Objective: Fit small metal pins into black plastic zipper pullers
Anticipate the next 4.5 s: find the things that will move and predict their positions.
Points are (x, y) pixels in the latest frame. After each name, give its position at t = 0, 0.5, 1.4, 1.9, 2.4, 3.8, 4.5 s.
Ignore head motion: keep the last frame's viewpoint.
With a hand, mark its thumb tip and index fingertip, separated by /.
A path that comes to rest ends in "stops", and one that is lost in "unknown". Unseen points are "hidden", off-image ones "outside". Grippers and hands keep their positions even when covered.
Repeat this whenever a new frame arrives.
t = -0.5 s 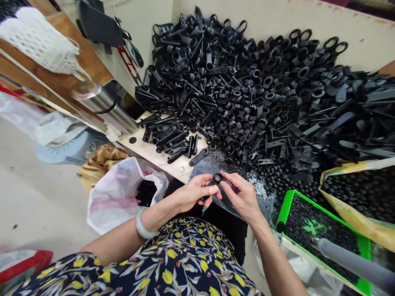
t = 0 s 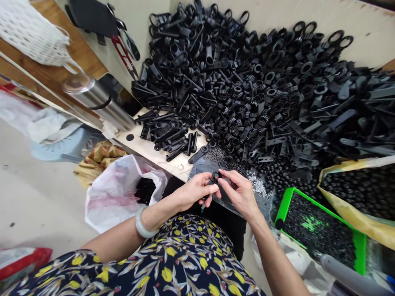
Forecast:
black plastic zipper puller: (214, 179) (204, 171) (207, 175) (207, 175) (202, 168) stops
left hand: (224, 186)/(220, 184) (213, 176)/(209, 176) (216, 179)/(217, 179) (215, 178)/(215, 178) (209, 171)/(208, 171) (213, 175)/(207, 168) (216, 174)/(210, 168)
right hand: (221, 180)/(218, 172) (235, 176)/(231, 171) (215, 175)/(210, 168) (223, 174)/(220, 167) (218, 166)/(215, 165) (225, 170)/(222, 168) (220, 179)/(218, 180)

